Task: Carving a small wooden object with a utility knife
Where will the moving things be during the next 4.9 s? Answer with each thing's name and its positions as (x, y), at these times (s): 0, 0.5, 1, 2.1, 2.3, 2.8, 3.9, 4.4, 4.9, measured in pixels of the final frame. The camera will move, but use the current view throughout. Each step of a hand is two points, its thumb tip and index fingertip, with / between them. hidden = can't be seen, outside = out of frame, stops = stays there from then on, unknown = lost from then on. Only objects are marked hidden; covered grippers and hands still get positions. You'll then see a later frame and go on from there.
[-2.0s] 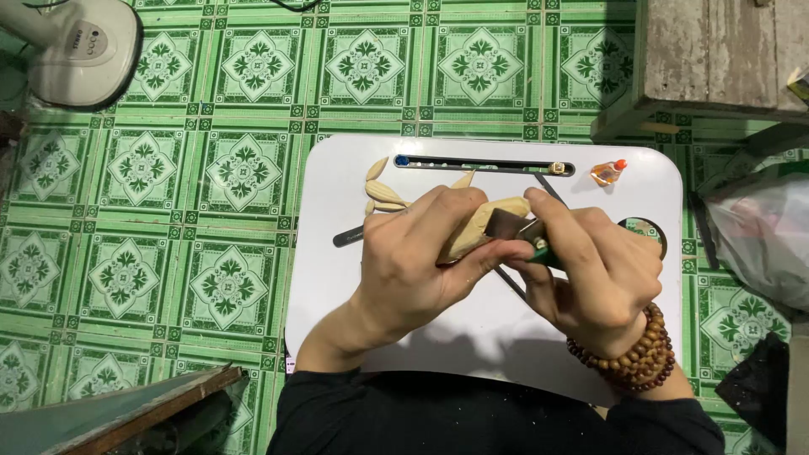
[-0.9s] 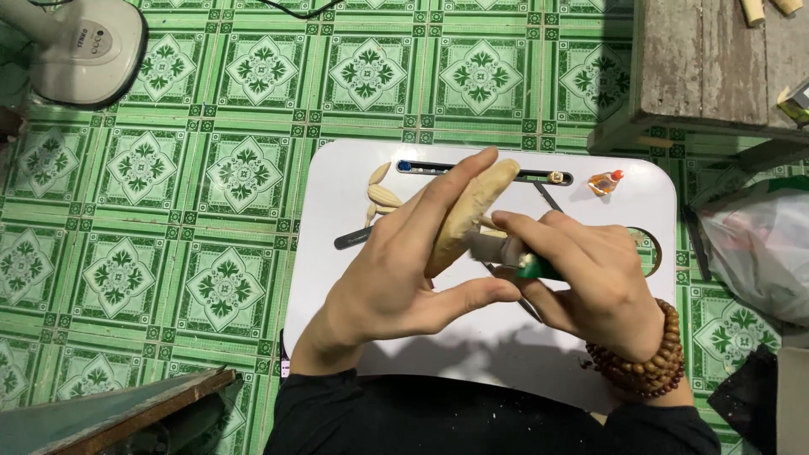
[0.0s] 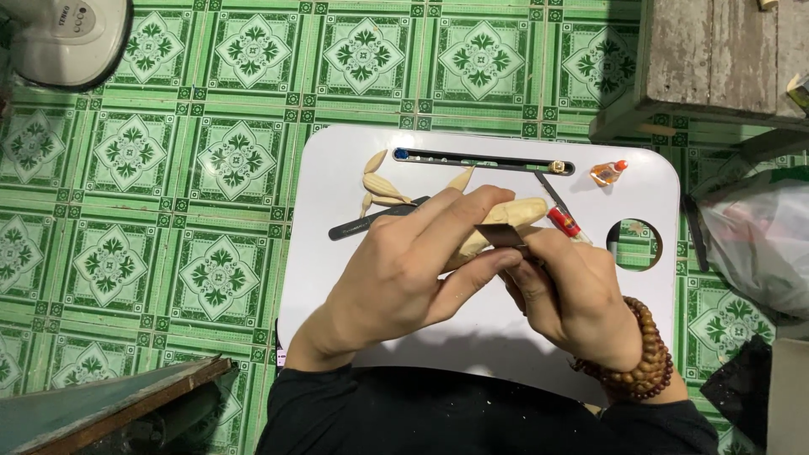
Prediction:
large pale wooden carving: (493, 222) (498, 228) (499, 223) (492, 230) (490, 230) (502, 237) (495, 233) (506, 243) (500, 242)
green-handled utility knife: (528, 254) (538, 256) (537, 255) (557, 248) (562, 253) (548, 263) (539, 255) (536, 269) (543, 266)
left hand: (507, 260)/(498, 192) (518, 259)/(513, 193) (515, 257)/(514, 187) (504, 257)/(517, 184) (509, 258)/(516, 191) (521, 261)/(513, 205) (524, 271)/(517, 188) (519, 276)/(522, 204) (519, 270)/(512, 208)
right hand: (520, 268)/(512, 232) (527, 262)/(523, 242) (523, 261)/(514, 231) (570, 259)/(553, 223) (577, 268)/(565, 227) (536, 264)/(541, 228) (538, 265)/(537, 239) (526, 281)/(521, 259) (533, 275)/(524, 243)

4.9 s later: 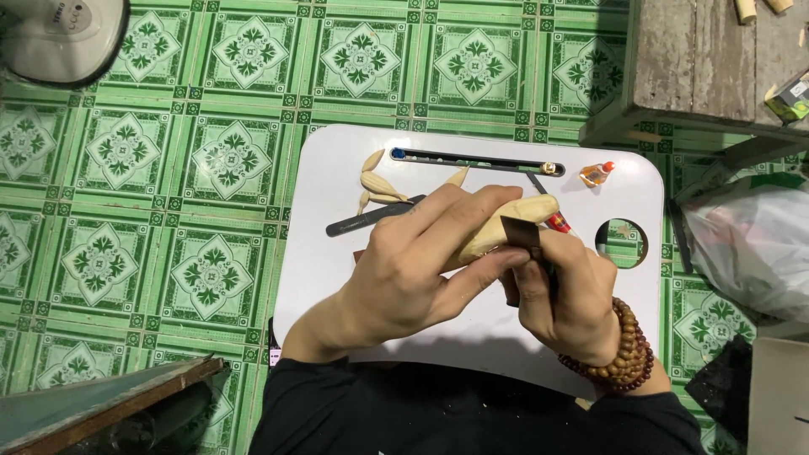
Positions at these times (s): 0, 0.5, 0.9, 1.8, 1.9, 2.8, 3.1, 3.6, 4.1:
large pale wooden carving: (498, 227) (498, 224) (496, 216) (488, 197) (491, 199) (477, 200) (491, 205) (493, 213) (498, 206)
green-handled utility knife: (537, 255) (543, 256) (533, 246) (529, 241) (527, 241) (556, 225) (534, 233) (557, 229) (543, 230)
left hand: (516, 255)/(510, 195) (513, 251)/(503, 193) (506, 243)/(503, 183) (522, 259)/(505, 151) (517, 245)/(512, 156) (498, 233)/(499, 157) (502, 242)/(511, 172) (529, 241)/(506, 192) (525, 231)/(496, 187)
right hand: (528, 263)/(520, 234) (528, 262)/(524, 233) (518, 252)/(515, 242) (527, 263)/(520, 207) (517, 260)/(522, 211) (529, 249)/(550, 174) (519, 251)/(534, 187) (547, 247)/(561, 179) (528, 244)/(544, 179)

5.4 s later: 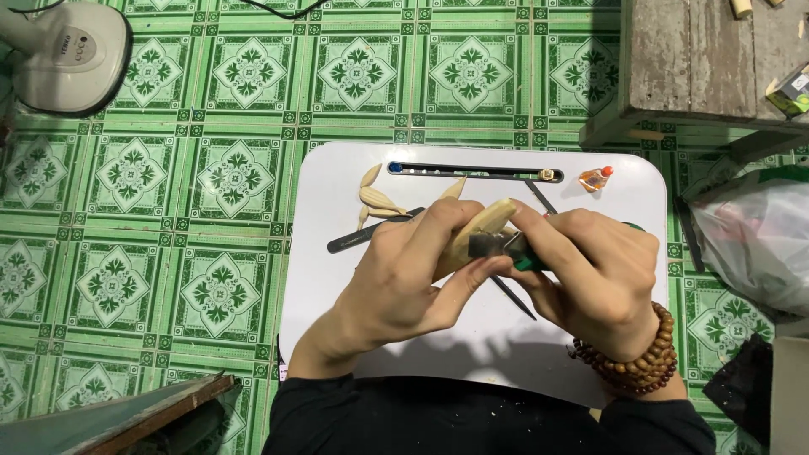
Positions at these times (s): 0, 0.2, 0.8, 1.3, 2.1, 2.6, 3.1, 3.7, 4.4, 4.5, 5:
large pale wooden carving: (473, 235) (473, 240) (466, 249) (463, 245) (465, 250) (474, 254) (476, 249) (473, 257) (466, 254) (467, 260) (471, 270)
green-handled utility knife: (523, 252) (529, 249) (528, 258) (516, 257) (535, 258) (529, 270) (526, 267) (532, 272) stops
left hand: (500, 263)/(486, 217) (504, 262)/(489, 221) (514, 272)/(492, 238) (509, 276)/(475, 243) (516, 287)/(493, 225) (501, 282)/(481, 242) (516, 288)/(493, 227) (519, 306)/(496, 235) (509, 290)/(495, 235) (515, 301)/(492, 243) (507, 288)/(486, 256)
right hand: (509, 270)/(520, 205) (512, 265)/(527, 198) (517, 277)/(523, 207) (496, 271)/(510, 209) (521, 283)/(525, 206) (492, 283)/(519, 218) (514, 293)/(511, 220) (524, 299)/(516, 223) (518, 291)/(523, 223) (518, 295)/(518, 232) (505, 283)/(528, 222)

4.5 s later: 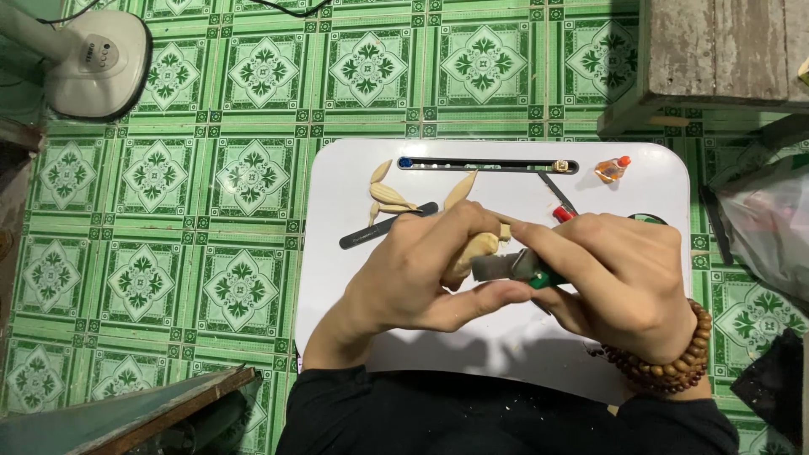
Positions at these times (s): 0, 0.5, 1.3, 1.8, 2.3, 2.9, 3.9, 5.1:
large pale wooden carving: (471, 255) (475, 266) (481, 253) (480, 238) (479, 253) (449, 223) (460, 253) (454, 250)
green-handled utility knife: (537, 269) (541, 267) (531, 269) (538, 260) (561, 250) (615, 233) (558, 285) (551, 275)
left hand: (520, 297)/(497, 238) (512, 284)/(492, 251) (518, 290)/(497, 234) (520, 279)/(497, 223) (519, 281)/(490, 242) (482, 247)/(469, 154) (485, 287)/(494, 201) (508, 304)/(483, 209)
right hand: (523, 290)/(524, 227) (509, 279)/(534, 217) (499, 285)/(516, 223) (523, 278)/(522, 212) (534, 266)/(552, 200) (608, 242)/(592, 173) (560, 293)/(527, 281) (530, 300)/(518, 232)

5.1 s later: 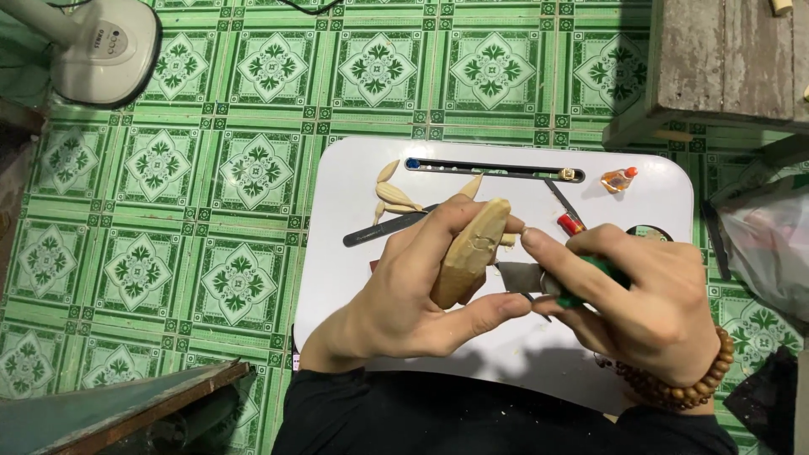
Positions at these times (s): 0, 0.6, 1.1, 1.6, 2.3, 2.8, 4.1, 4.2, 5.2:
large pale wooden carving: (469, 252) (469, 248) (468, 249) (468, 258) (482, 240) (486, 247) (488, 247) stops
green-handled utility knife: (562, 281) (552, 266) (551, 266) (554, 253) (564, 257) (547, 260) stops
left hand: (521, 307)/(500, 212) (510, 280)/(493, 209) (515, 283)/(491, 202) (513, 266)/(498, 224) (507, 266)/(499, 212) (520, 268)/(504, 233) (517, 273)/(502, 242) (519, 277)/(509, 240) (517, 266)/(502, 240)
right hand: (540, 305)/(531, 237) (532, 263)/(521, 223) (522, 289)/(523, 230) (519, 269)/(535, 207) (562, 278)/(541, 243) (539, 269)/(532, 234) (541, 275)/(533, 244) (538, 278)/(533, 249) (539, 276)/(534, 252)

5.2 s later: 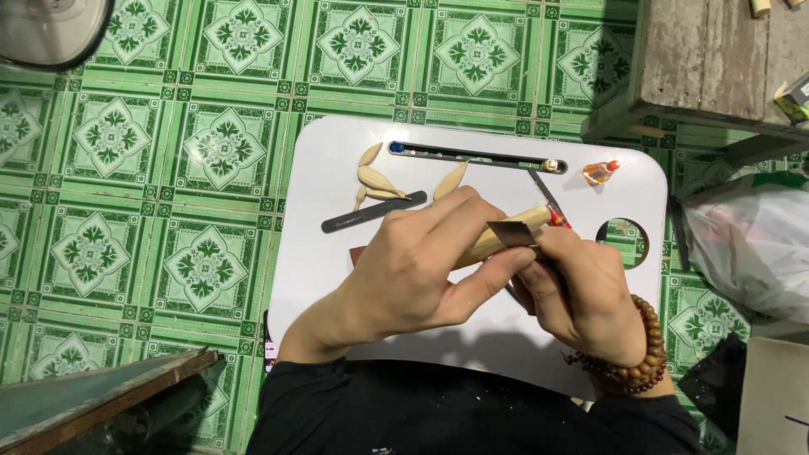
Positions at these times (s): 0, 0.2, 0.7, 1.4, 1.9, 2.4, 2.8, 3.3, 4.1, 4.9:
large pale wooden carving: (496, 235) (499, 233) (493, 229) (487, 215) (507, 223) (507, 205) (526, 209) (490, 217) (506, 211) (509, 217)
green-handled utility knife: (541, 253) (536, 250) (543, 252) (542, 244) (536, 260) (532, 249) (557, 243) (541, 256) stops
left hand: (520, 258)/(503, 230) (522, 253)/(507, 225) (518, 270)/(519, 209) (496, 253)/(509, 177) (519, 281)/(506, 214) (526, 266)/(514, 173) (535, 262)/(502, 201) (497, 250)/(504, 186) (528, 271)/(517, 181) (531, 273)/(509, 191)
right hand: (531, 266)/(527, 243) (527, 265)/(525, 261) (547, 268)/(531, 248) (518, 274)/(531, 195) (526, 286)/(536, 206) (525, 275)/(532, 199) (544, 269)/(563, 193) (520, 278)/(537, 206) (526, 271)/(537, 206) (518, 271)/(547, 208)

